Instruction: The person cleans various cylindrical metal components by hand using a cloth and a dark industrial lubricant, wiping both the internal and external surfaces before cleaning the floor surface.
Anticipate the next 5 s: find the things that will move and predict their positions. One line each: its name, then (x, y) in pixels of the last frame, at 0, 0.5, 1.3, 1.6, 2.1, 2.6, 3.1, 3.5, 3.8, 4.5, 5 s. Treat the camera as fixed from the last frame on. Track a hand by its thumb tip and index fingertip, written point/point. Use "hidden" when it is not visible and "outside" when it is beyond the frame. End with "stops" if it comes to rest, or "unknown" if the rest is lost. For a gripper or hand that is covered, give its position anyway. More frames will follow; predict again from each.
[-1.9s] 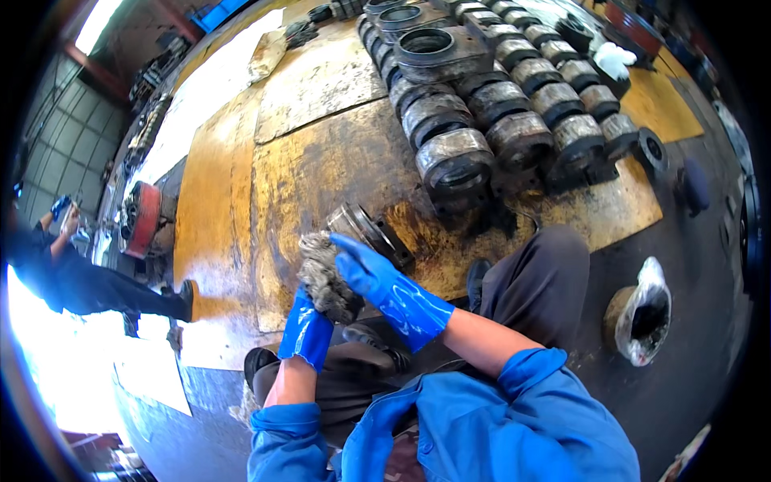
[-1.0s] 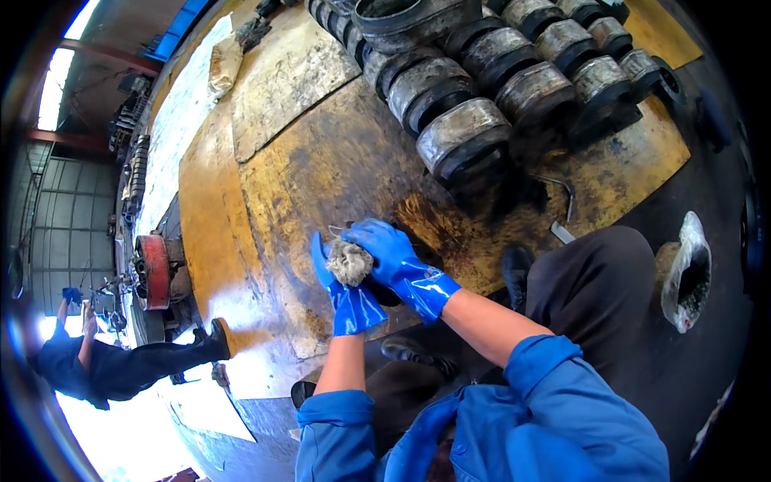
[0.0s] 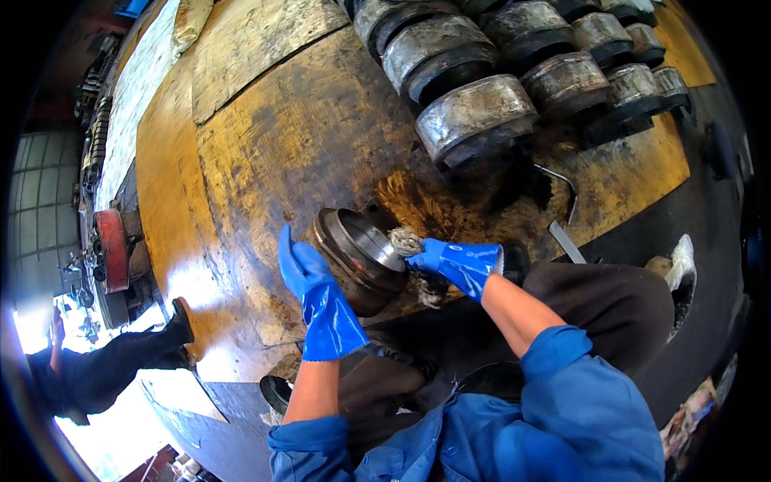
grey cotton waste rag: (410, 247) (359, 199) (408, 226) (435, 231) (326, 205) (388, 292) (410, 275) (415, 272) (334, 227) (326, 228) (376, 262)
metal bearing housing with polished bore: (359, 259) (359, 259) (357, 260) (367, 254) (349, 254) (344, 260) (351, 271) (343, 274) (344, 270) (339, 274) (326, 288)
left hand: (298, 242)/(283, 228) (296, 249)/(283, 233) (307, 239)/(296, 228) (309, 231)/(295, 221) (290, 260)/(286, 251) (394, 304)/(402, 291) (417, 258)/(416, 241) (423, 269)/(427, 263) (345, 238)/(334, 235) (329, 233)/(331, 224) (374, 263)/(374, 258)
right hand: (403, 262)/(396, 250) (365, 222)/(356, 210) (404, 244)/(398, 236) (428, 258)/(425, 247) (326, 215)/(327, 184) (406, 278)/(381, 248) (329, 242)/(321, 216) (325, 239)/(317, 215) (328, 244)/(320, 219) (328, 244)/(318, 221) (317, 262)/(305, 243)

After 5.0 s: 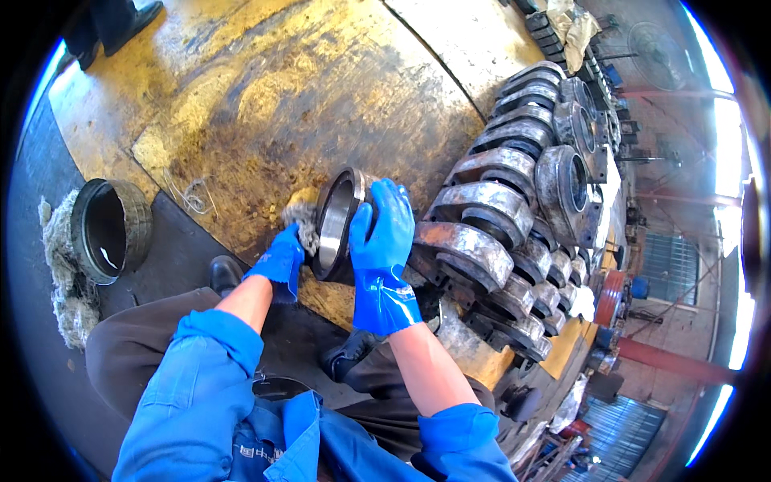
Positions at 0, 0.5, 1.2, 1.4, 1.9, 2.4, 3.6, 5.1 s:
grey cotton waste rag: (302, 222) (330, 229) (414, 207) (368, 263) (299, 257) (542, 182) (472, 295) (140, 338)
metal bearing housing with polished bore: (346, 225) (376, 217) (403, 264) stops
left hand: (299, 220)/(307, 219) (326, 253)/(327, 233) (403, 250)/(414, 246) (343, 294)/(360, 290) (288, 263)/(303, 257) (478, 230)/(485, 221) (467, 316)/(460, 290) (125, 353)/(124, 338)
right hand: (369, 206)/(381, 185) (406, 210)/(413, 192) (475, 242)/(476, 225) (556, 298)/(557, 273) (591, 327)/(590, 307) (590, 319)/(577, 298) (496, 263)/(485, 243) (483, 261)/(478, 241)

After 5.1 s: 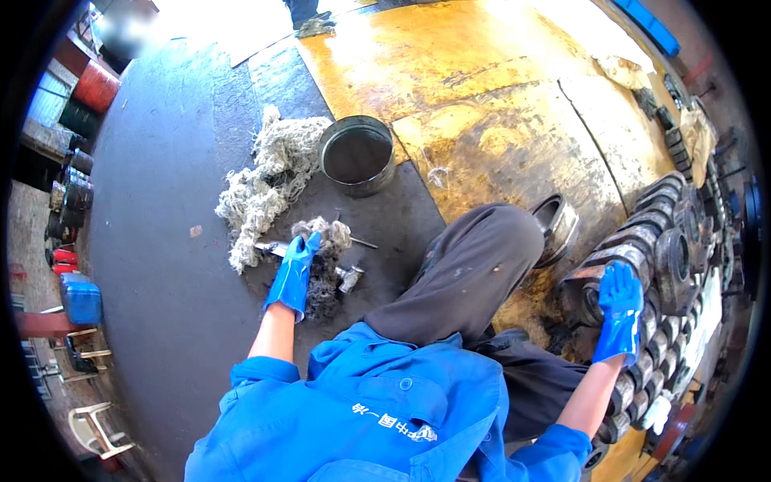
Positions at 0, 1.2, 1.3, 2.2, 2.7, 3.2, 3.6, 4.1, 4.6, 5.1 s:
metal bearing housing with polished bore: (553, 230) (520, 230) (524, 226) (528, 228) (537, 221) (591, 180) (617, 154) (620, 155) (616, 154) (605, 158)
left hand: (303, 235)/(299, 232) (540, 260)/(536, 242) (538, 262)/(532, 248) (526, 268)/(513, 256) (542, 258)/(526, 248) (608, 191)/(597, 188) (645, 147)/(632, 143) (641, 145)/(632, 142) (629, 145)/(622, 143) (623, 148)/(614, 147)
right hand: (604, 283)/(602, 270) (617, 250)/(623, 241) (617, 251)/(622, 243) (682, 236)/(686, 238) (679, 249)/(674, 253) (677, 250)/(674, 252) (679, 253)/(674, 255) (677, 254)/(673, 258) (676, 248)/(674, 254) (606, 158)/(601, 161)

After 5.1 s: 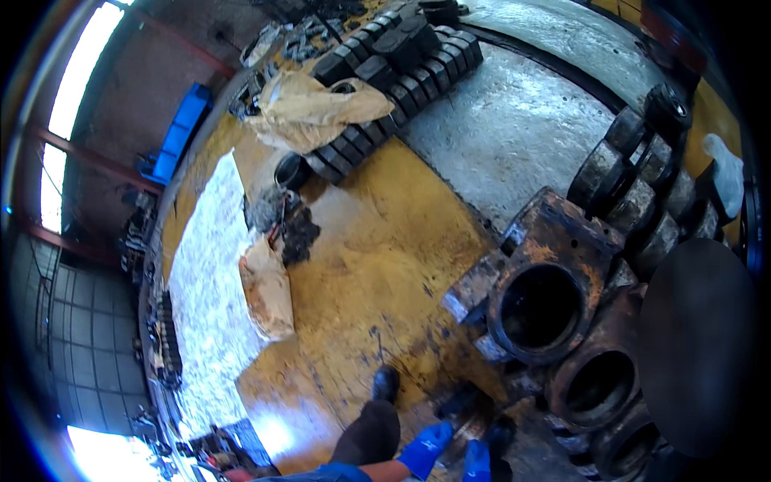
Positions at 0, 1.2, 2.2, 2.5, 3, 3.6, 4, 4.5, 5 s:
metal bearing housing with polished bore: (464, 418) (430, 348) (429, 346) (428, 346) (428, 346) (429, 346) (430, 346) (419, 345) (419, 345)
left hand: (454, 428)/(455, 436) (425, 343)/(427, 348) (422, 332)/(421, 340) (419, 330)/(418, 339) (417, 328)/(416, 343) (414, 331)/(414, 342) (420, 334)/(418, 345) (394, 329)/(398, 328) (305, 357)/(307, 350)
right hand: (474, 444)/(476, 438) (446, 355)/(438, 347) (437, 359)/(436, 353) (435, 358)/(433, 351) (431, 356)/(431, 349) (430, 360)/(429, 353) (437, 361)/(433, 353) (436, 383)/(442, 372) (526, 474)/(539, 459)

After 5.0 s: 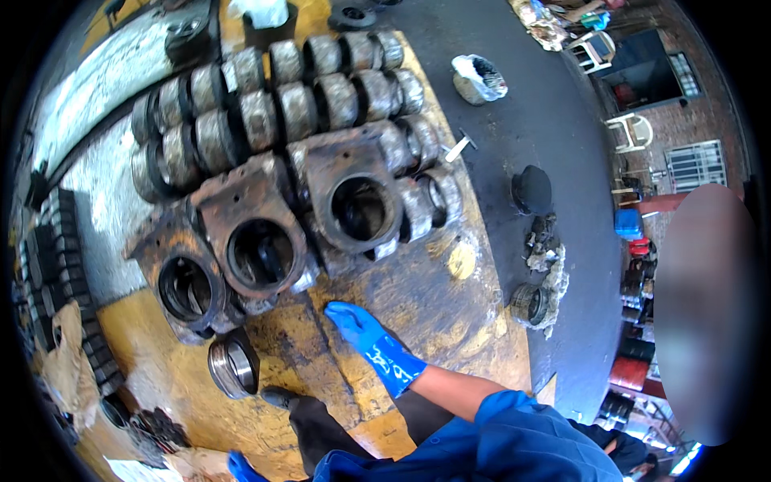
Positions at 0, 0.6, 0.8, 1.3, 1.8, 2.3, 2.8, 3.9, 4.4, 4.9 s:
grimy metal bearing housing: (441, 198) (441, 198) (441, 198) (441, 198) (441, 198) (441, 198) (437, 203) (480, 230) (481, 230) (455, 234)
black oily rag: hidden (445, 170) (445, 170) (445, 170) (445, 170) (445, 170) (445, 170) (445, 170) (445, 170) (436, 190)
left hand: (232, 451)/(231, 448) (290, 477)/(290, 470) (354, 479)/(354, 473) (466, 456)/(470, 451) (488, 309)/(484, 308) (460, 231)/(456, 214) (449, 235)/(434, 215) (490, 263)/(479, 249) (503, 252)/(495, 266) (453, 237)/(443, 246)
right hand: (339, 322)/(334, 306) (524, 300)/(525, 297) (542, 285)/(540, 281) (521, 172)/(520, 172) (480, 139)/(475, 136) (411, 134)/(403, 125) (410, 131)/(400, 125) (404, 128)/(391, 122) (453, 188)/(444, 192) (434, 179)/(425, 183)

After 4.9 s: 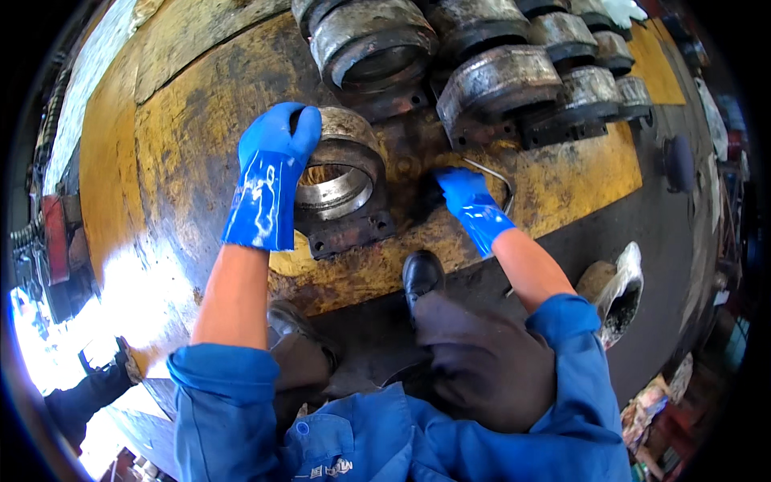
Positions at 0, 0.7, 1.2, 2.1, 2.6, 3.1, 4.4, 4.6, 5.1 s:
grimy metal bearing housing: (334, 178) (339, 187) (341, 192) (338, 169) (346, 186) (334, 168) (352, 169) (322, 179) (327, 188)
black oily rag: (431, 190) (546, 187) (512, 181) (443, 166) (415, 136) (457, 197) (353, 252) (283, 250) (423, 232)
left hand: (315, 113)/(301, 110) (320, 135)/(303, 125) (322, 148)/(304, 134) (306, 106)/(297, 103) (314, 139)/(302, 126) (302, 98)/(293, 98) (317, 104)/(312, 110) (314, 120)/(302, 130) (324, 138)/(311, 138)
right hand: (452, 191)/(442, 176) (550, 188)/(549, 169) (523, 176)/(510, 157) (442, 181)/(432, 164) (418, 159)/(410, 143) (464, 224)/(461, 198) (340, 269)/(351, 245) (299, 282)/(296, 258) (426, 248)/(426, 225)

